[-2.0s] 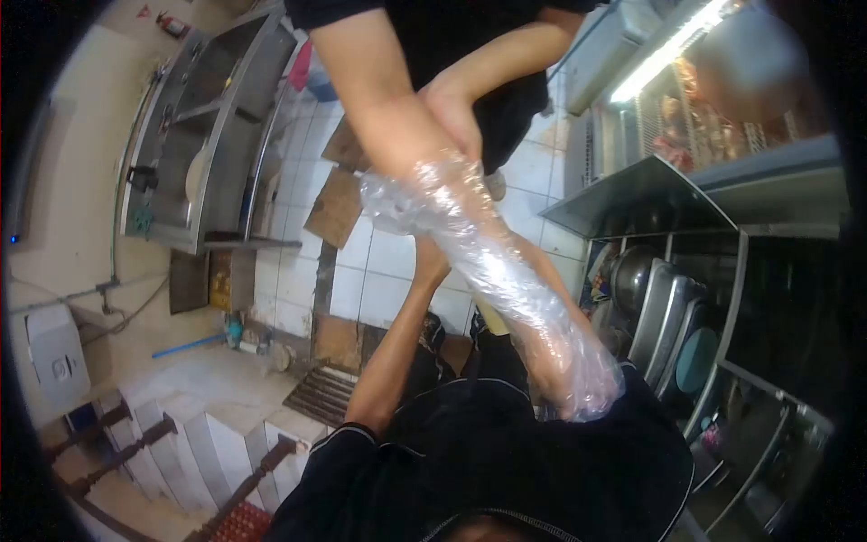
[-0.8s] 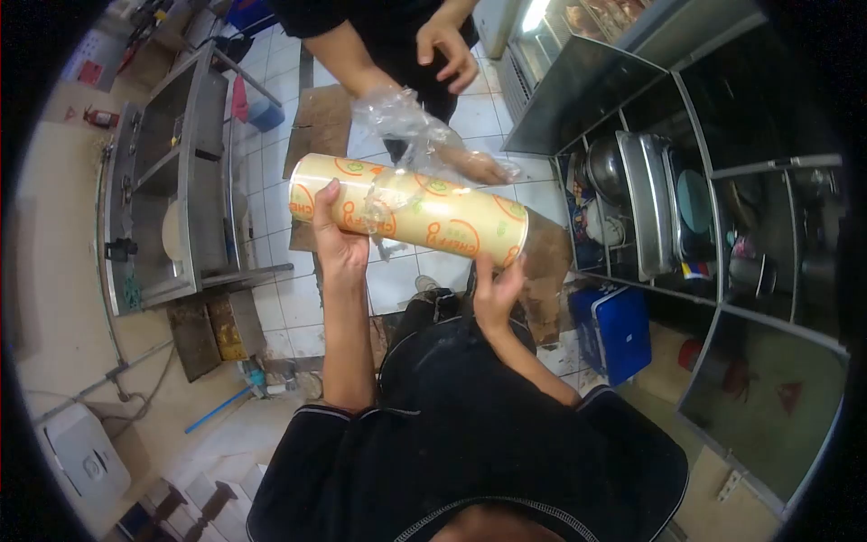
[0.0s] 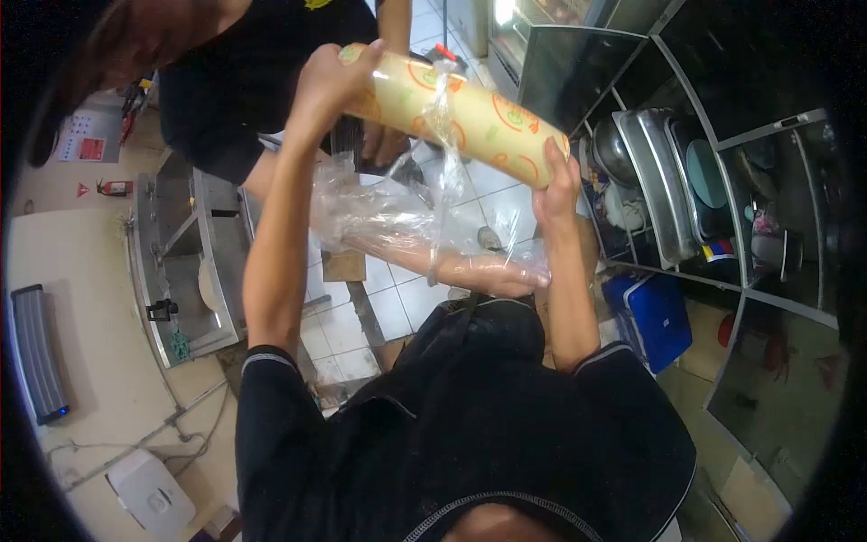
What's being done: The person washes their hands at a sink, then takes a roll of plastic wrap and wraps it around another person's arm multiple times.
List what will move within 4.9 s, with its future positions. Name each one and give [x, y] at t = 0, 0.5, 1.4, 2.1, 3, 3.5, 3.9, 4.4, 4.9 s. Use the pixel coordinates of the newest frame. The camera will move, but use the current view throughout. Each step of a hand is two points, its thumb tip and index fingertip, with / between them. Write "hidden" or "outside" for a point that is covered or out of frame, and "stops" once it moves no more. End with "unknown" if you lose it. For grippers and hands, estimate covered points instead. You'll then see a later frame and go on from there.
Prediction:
yellow roll of plastic wrap: [458, 112] [472, 97] [394, 196] [444, 22] [429, 167] [422, 240] [381, 259] [362, 207] [372, 177]
left hand: [379, 51]/[354, 68] [386, 58]/[384, 39] [292, 254]/[288, 198] [367, 24]/[362, 22] [346, 172]/[345, 172] [348, 259]/[347, 251] [319, 266]/[324, 257] [328, 212]/[329, 216] [326, 187]/[331, 197]
right hand: [553, 144]/[542, 134] [533, 106]/[514, 109] [572, 192]/[533, 176] [543, 6]/[523, 8] [511, 165]/[503, 172] [513, 243]/[504, 234] [460, 254]/[457, 245] [392, 191]/[413, 176] [387, 199]/[407, 201]

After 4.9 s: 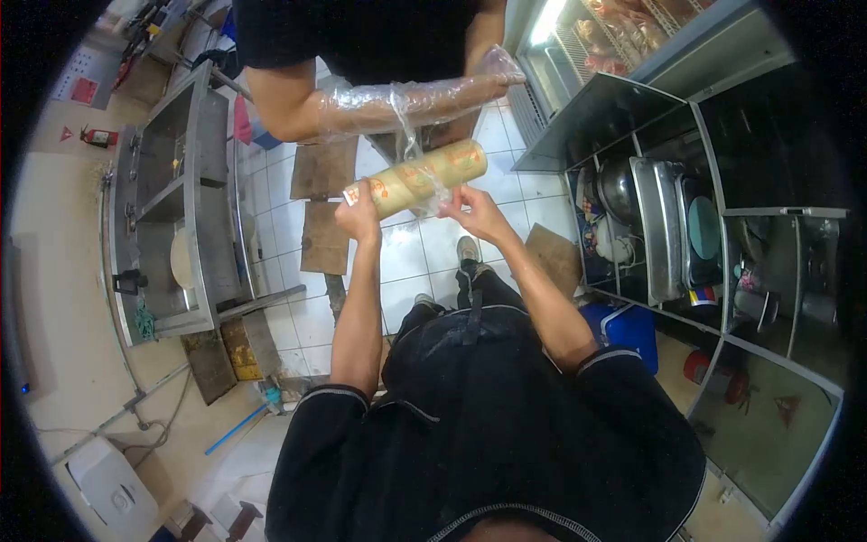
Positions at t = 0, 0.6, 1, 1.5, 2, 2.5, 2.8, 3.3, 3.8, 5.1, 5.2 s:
yellow roll of plastic wrap: [417, 179] [410, 176] [390, 239] [396, 269] [398, 279] [386, 276] [394, 264] [395, 302] [372, 153] [447, 318] [455, 332]
left hand: [366, 179]/[365, 190] [322, 174]/[336, 174] [302, 235]/[310, 229] [309, 282]/[322, 270] [317, 295]/[327, 286] [311, 295]/[322, 287] [319, 283]/[330, 277] [323, 327]/[324, 312] [284, 214]/[271, 178] [397, 344]/[384, 344] [400, 375]/[382, 368]
right hand: [442, 208]/[461, 214] [564, 205]/[568, 206] [583, 150]/[591, 159] [523, 135]/[554, 124] [478, 163]/[483, 164] [500, 150]/[513, 146] [479, 234]/[475, 226] [478, 297]/[476, 287] [518, 130]/[495, 118] [525, 291]/[510, 290] [552, 313]/[538, 299]

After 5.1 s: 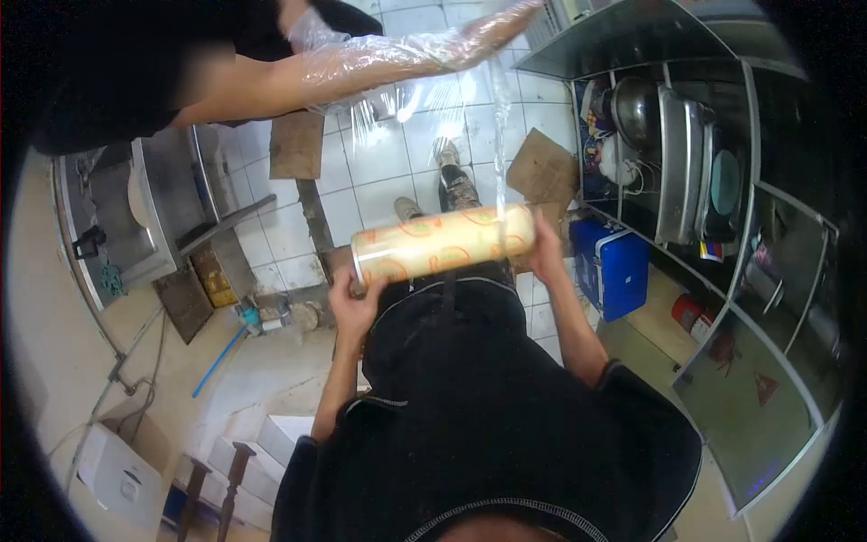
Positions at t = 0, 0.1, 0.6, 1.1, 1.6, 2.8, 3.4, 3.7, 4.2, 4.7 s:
yellow roll of plastic wrap: [443, 244] [460, 275] hidden [469, 44] [476, 78] [402, 169] [385, 178] [406, 169] [420, 130] hidden
left hand: [381, 279]/[365, 279] [389, 333]/[366, 325] unknown
right hand: [538, 216]/[518, 211] [579, 256]/[561, 235] unknown

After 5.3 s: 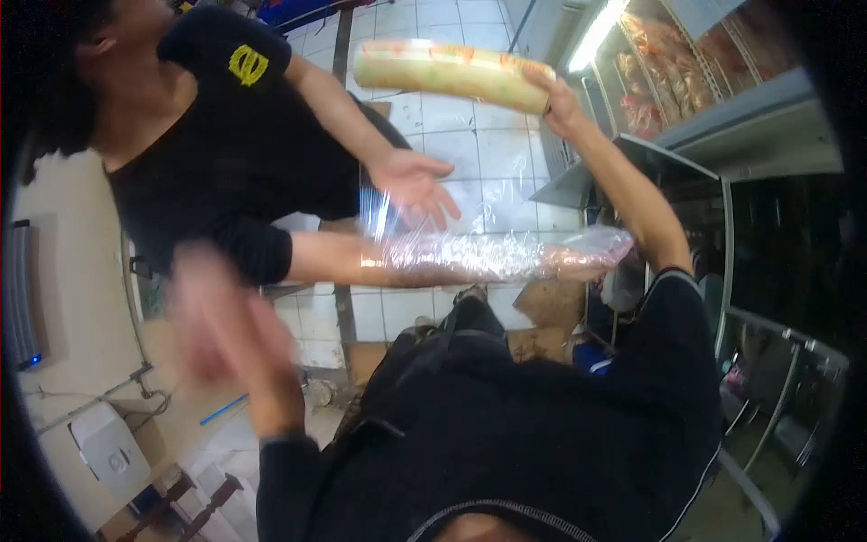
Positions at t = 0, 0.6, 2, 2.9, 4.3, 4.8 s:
yellow roll of plastic wrap: [455, 72] [444, 151] [366, 23] [428, 161] [263, 88] [423, 78]
left hand: [238, 254]/[208, 236] [390, 204]/[381, 199] [181, 136]/[125, 110] [329, 274]/[318, 266] [152, 111]/[150, 63] [157, 146]/[148, 148]
right hand: [529, 68]/[514, 67] [499, 146]/[486, 150] [631, 66]/[599, 27] [464, 178]/[462, 174] [394, 150]/[399, 114] [454, 115]/[444, 106]

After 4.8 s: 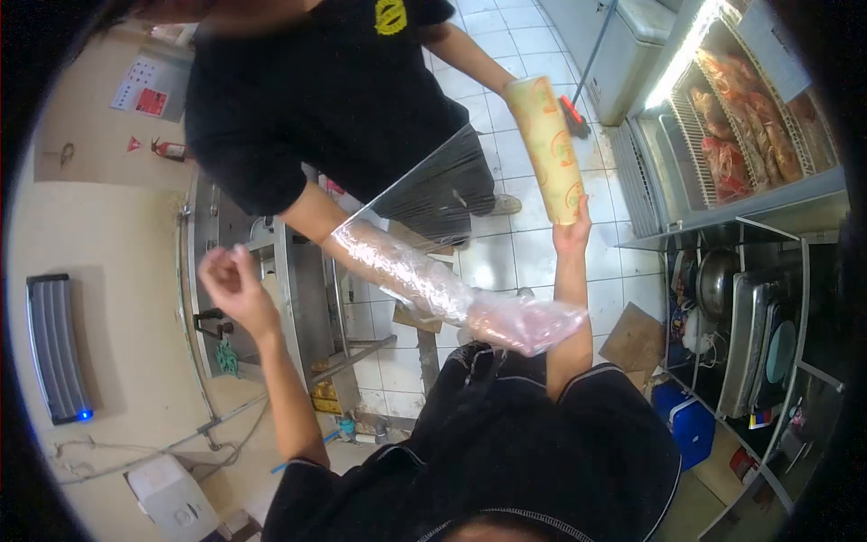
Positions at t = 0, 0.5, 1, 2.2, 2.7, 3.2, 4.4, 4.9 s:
yellow roll of plastic wrap: [549, 149] [441, 295] [308, 375] [434, 213] [432, 206] [441, 215] [378, 205] [373, 266]
left hand: [241, 250]/[227, 250] [409, 293]/[393, 268] [265, 369]/[240, 346] [232, 255]/[219, 254] [401, 165]/[408, 162] [427, 173]/[433, 172] [169, 204]/[156, 191] [356, 212]/[363, 215]
right hand: [588, 196]/[571, 182] [496, 282]/[491, 292] [381, 361]/[373, 363] [456, 263]/[440, 254] [463, 262]/[443, 260] [464, 275]/[442, 271] [411, 276]/[410, 254] [414, 275]/[411, 272]

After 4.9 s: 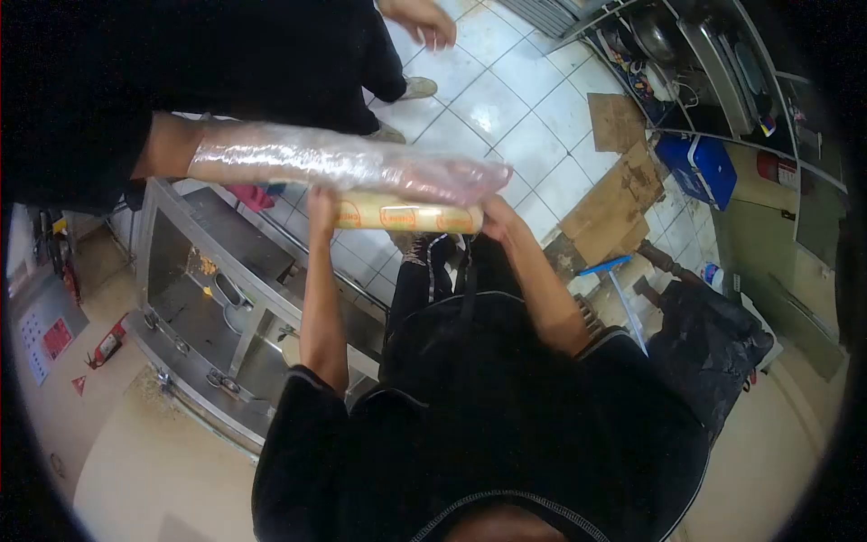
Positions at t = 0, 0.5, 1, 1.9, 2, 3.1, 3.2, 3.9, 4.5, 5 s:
yellow roll of plastic wrap: [405, 215] [457, 322] [562, 538] [493, 67] [498, 125] [774, 66] outside [490, 221] [573, 302] [614, 266]
left hand: [331, 183]/[337, 182] [373, 388]/[370, 363] outside [162, 516]/[115, 518] [212, 414]/[200, 417] unknown
right hand: [465, 182]/[452, 185] [593, 276]/[552, 261] [755, 447]/[758, 418] [569, 89]/[548, 76] [548, 135]/[535, 128] [825, 182]/[801, 121] [774, 91]/[739, 46] [554, 195]/[537, 199] [671, 269]/[637, 270] [676, 212]/[655, 226]

